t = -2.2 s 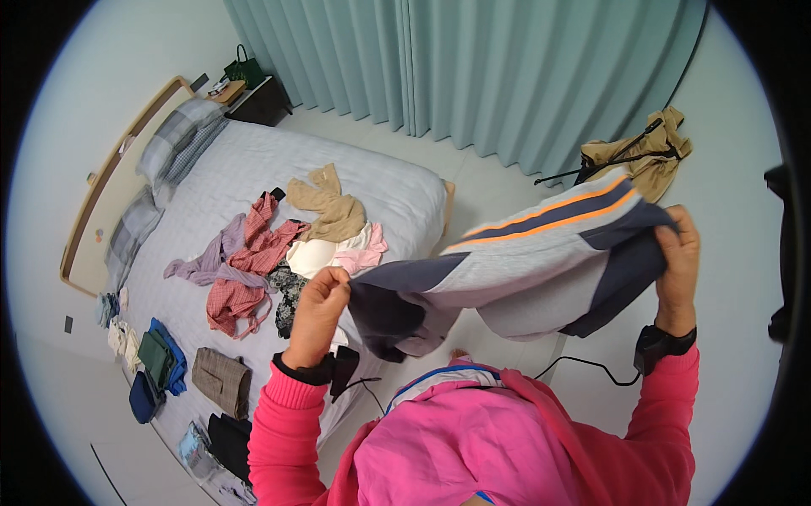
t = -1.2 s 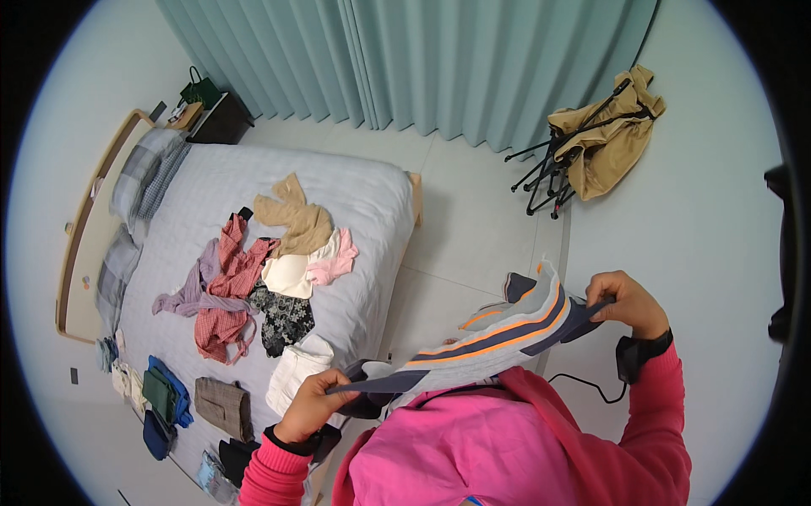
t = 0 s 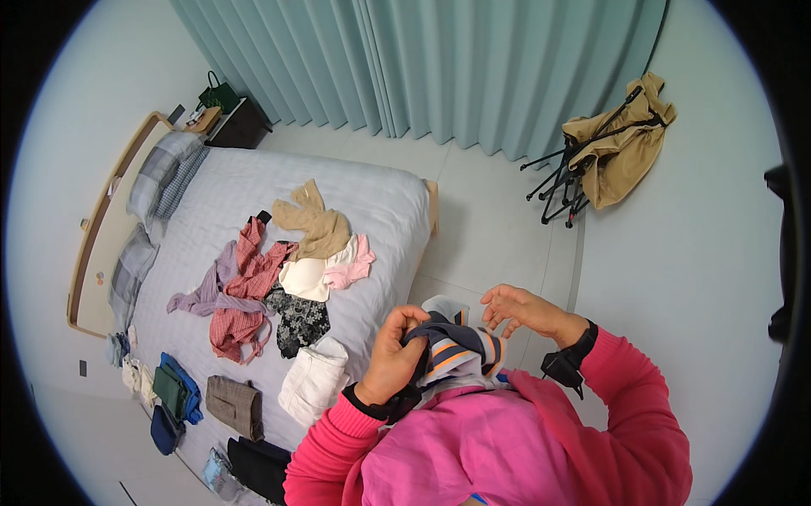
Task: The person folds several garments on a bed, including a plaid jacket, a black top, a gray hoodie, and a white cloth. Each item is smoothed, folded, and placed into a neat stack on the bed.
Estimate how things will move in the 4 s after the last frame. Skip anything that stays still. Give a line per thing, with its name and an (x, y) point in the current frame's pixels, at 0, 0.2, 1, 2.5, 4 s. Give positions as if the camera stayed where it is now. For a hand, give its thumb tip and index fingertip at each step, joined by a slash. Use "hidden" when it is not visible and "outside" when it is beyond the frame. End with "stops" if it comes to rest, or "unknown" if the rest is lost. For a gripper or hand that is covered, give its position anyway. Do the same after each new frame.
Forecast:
gray and navy jacket with orange stripes: (456, 350) (455, 353) (440, 280) (482, 253) (481, 217)
left hand: (426, 336)/(427, 318) (422, 341)/(423, 320) (429, 317)/(423, 306) (365, 314)/(355, 308) (366, 310)/(360, 308)
right hand: (495, 299)/(484, 311) (484, 323)/(484, 338) (445, 314)/(445, 302) (590, 87)/(592, 90) outside

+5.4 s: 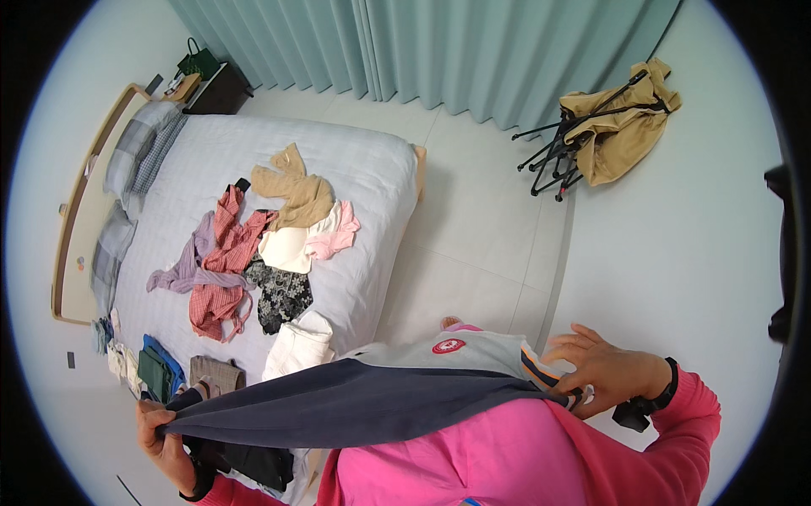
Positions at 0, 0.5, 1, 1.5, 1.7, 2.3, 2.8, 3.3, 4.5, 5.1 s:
gray and navy jacket with orange stripes: (393, 390) (342, 377) (348, 357) (408, 355) (447, 347) (342, 343) (352, 422) (382, 448) (466, 471) (502, 469)
left hand: (178, 424)/(171, 420) (188, 433)/(179, 429) (248, 406)/(240, 405) (339, 400)/(333, 396) (373, 402)/(372, 397) (224, 383)/(219, 384) (166, 435)/(158, 432) (162, 425)/(145, 419) (509, 316)/(526, 225) (572, 372)/(591, 311)
right hand: (572, 396)/(548, 389) (543, 309)/(517, 303) (570, 261)/(547, 258) (636, 266)/(604, 255) (631, 314)/(617, 290) (594, 241)/(584, 218) (637, 498)/(606, 493) (620, 443)/(587, 468) outside (589, 400)/(517, 329)

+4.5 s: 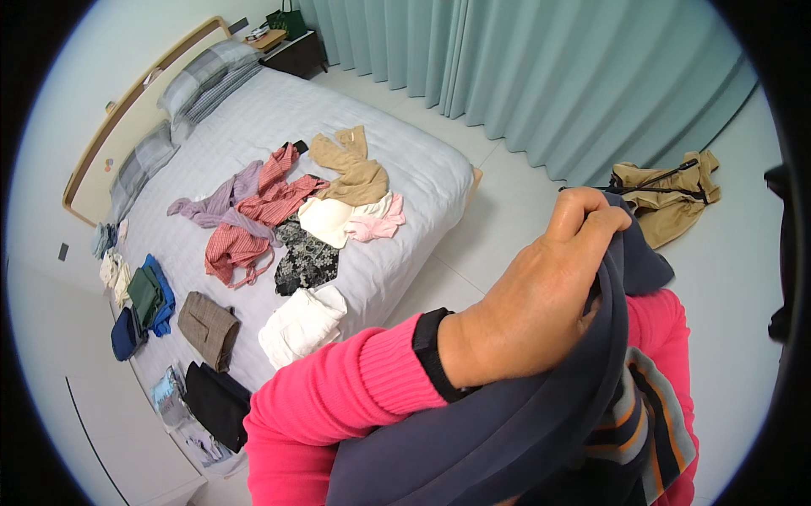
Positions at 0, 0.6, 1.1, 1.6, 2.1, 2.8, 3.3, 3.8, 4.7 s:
gray and navy jacket with orange stripes: (532, 430) (534, 454) (571, 374) (558, 374) (492, 430) (501, 425) (494, 418) (441, 332) (436, 355)
left hand: (586, 297)/(624, 220) (605, 375)/(630, 323) (524, 497)/(612, 422) outside/(615, 461) (412, 480)/(492, 431) (403, 475)/(411, 457) (371, 475)/(394, 419) (369, 376)/(385, 357) (384, 362)/(401, 367)
right hand: outside (620, 396)/(593, 306) (652, 325)/(659, 318) (583, 350)/(599, 310) (513, 457)/(467, 445) (616, 430)/(556, 427) (580, 431)/(553, 391) (521, 336)/(495, 331) (486, 343)/(472, 354)

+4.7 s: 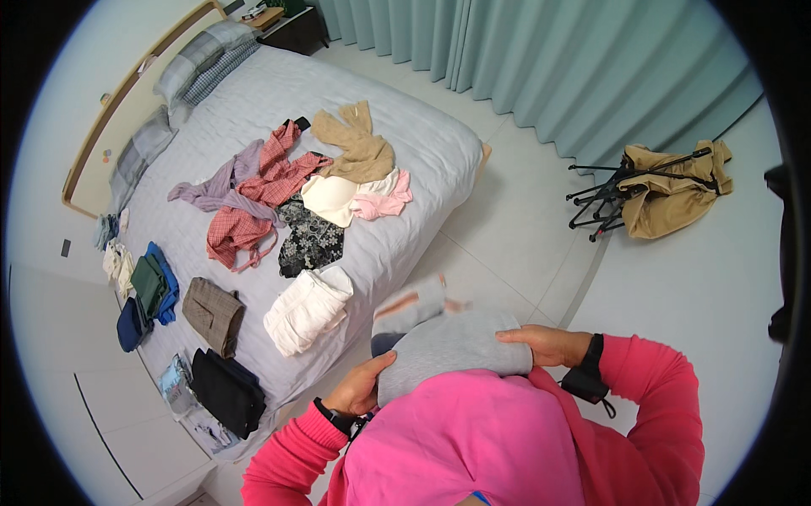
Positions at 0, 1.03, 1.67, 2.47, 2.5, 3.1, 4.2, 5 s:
gray and navy jacket with orange stripes: (446, 342) (437, 347) (426, 322) (445, 322) (445, 329) (449, 377) (440, 356) (397, 309)
left hand: (392, 349)/(409, 353) (395, 400)/(396, 354) (328, 332)/(338, 329) (362, 353)/(365, 316) (358, 371)/(360, 334) (375, 433)/(382, 388) (415, 365)/(415, 341) (374, 331)/(394, 307)
right hand: (497, 330)/(482, 340) (507, 380)/(471, 353) (501, 286)/(481, 271) (567, 307)/(542, 296) (576, 317)/(553, 305) (545, 386)/(523, 360) (493, 366)/(453, 324) (424, 269)/(412, 250)

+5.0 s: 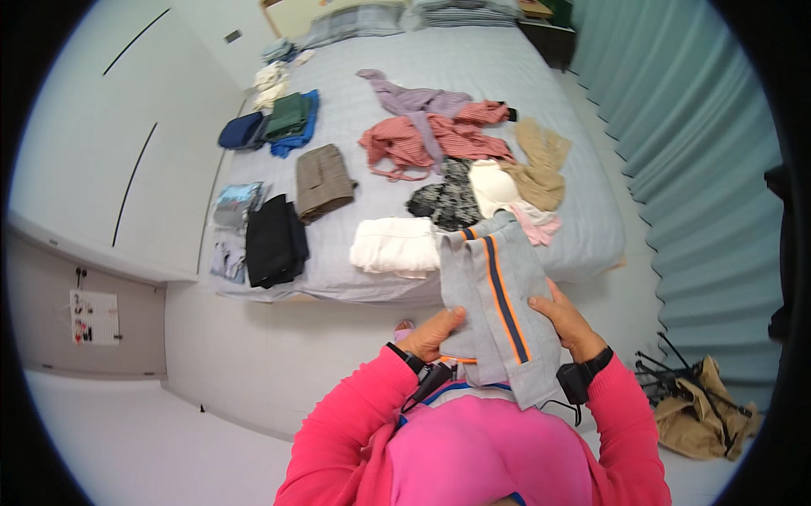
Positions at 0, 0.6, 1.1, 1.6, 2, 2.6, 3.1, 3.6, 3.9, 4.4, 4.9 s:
gray and navy jacket with orange stripes: (497, 307) (356, 251) (307, 201) (316, 168) (320, 172) (322, 180) stops
cream padded bra top: (492, 186) (492, 186) (492, 186) (492, 186) (492, 186) (492, 186) (492, 186) (493, 183) (488, 191) (499, 138) (425, 240)
left hand: (462, 307)/(482, 305) (369, 275)/(380, 268) (314, 218)/(312, 209) (340, 186)/(324, 173) (337, 195)/(331, 179) (358, 242)/(354, 223) (418, 265)/(417, 254) (436, 251)/(434, 240) (429, 262)/(427, 251) (427, 266)/(424, 251) (419, 252)/(422, 247)
right hand: (532, 299)/(530, 279) (380, 287)/(388, 247) (356, 261)/(360, 235) (428, 293)/(433, 278) (433, 301)/(439, 291) (482, 253)/(483, 250) (501, 218)/(509, 199) (511, 190)/(510, 193) (502, 220)/(498, 192) (520, 152)/(515, 154) (445, 256)/(436, 255)

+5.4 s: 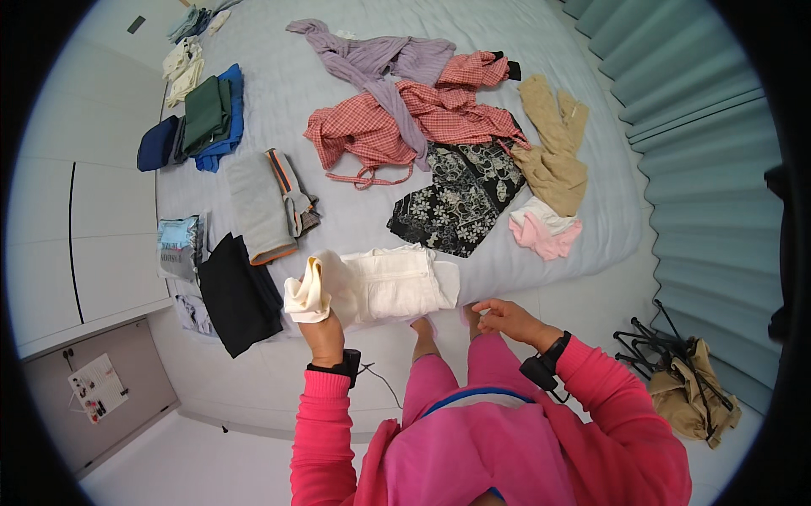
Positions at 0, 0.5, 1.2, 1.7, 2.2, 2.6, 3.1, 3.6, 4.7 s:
cream padded bra top: (313, 290) (372, 284) (379, 282) (382, 286) (379, 288) (366, 293) (527, 245) (528, 265) (520, 291)
pink and white garments: (545, 231) (545, 231) (534, 219) (514, 215) (533, 210) stops
left hand: (327, 300)/(312, 280) (389, 314)/(386, 290) (386, 319)/(377, 287) (379, 296)/(344, 279) (369, 303)/(345, 297) (362, 318)/(350, 308) (441, 301)/(442, 287) (481, 263)/(479, 243) (426, 387)/(395, 356)
right hand: (483, 319)/(474, 311) (511, 299)/(505, 292) (544, 223)/(543, 211) (559, 232)/(559, 223) (418, 292)/(416, 282) (372, 317)/(377, 302) (530, 267)/(512, 251) (522, 311)/(512, 279) (531, 308)/(528, 268)

